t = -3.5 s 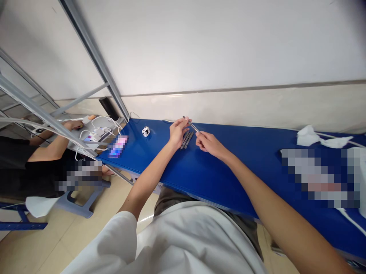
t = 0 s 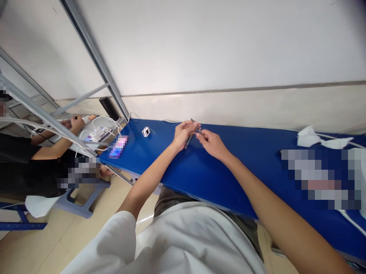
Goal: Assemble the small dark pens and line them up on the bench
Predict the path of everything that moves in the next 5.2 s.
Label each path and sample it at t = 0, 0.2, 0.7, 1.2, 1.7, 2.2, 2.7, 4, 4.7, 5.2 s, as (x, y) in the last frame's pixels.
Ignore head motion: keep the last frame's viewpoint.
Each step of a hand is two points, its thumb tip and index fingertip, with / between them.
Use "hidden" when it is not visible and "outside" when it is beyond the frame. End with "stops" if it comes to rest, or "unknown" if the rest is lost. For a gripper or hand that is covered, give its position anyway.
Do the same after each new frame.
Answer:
left hand: (198, 122)/(196, 124) (198, 121)/(196, 125) (197, 122)/(196, 122) (198, 121)/(195, 123) (197, 121)/(195, 123) (197, 121)/(197, 122) (197, 121)/(196, 124) (190, 117)/(189, 119) (182, 115)/(184, 114) (186, 115)/(186, 115)
right hand: (195, 133)/(202, 140) (196, 133)/(203, 140) (196, 131)/(201, 139) (198, 130)/(198, 138) (199, 132)/(199, 138) (199, 132)/(199, 138) (199, 132)/(199, 138) (199, 134)/(196, 128) stops

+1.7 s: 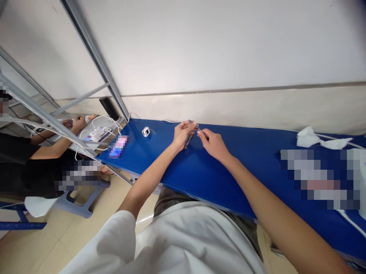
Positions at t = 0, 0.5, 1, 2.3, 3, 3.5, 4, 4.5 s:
left hand: (197, 121)/(195, 123) (197, 121)/(197, 122) (196, 121)/(196, 124) (190, 117)/(189, 119) (182, 115)/(184, 114) (186, 115)/(186, 115) (198, 123)/(195, 120) (197, 121)/(192, 119)
right hand: (199, 132)/(199, 138) (199, 132)/(199, 138) (199, 133)/(199, 138) (199, 134)/(196, 128) (200, 133)/(197, 128) stops

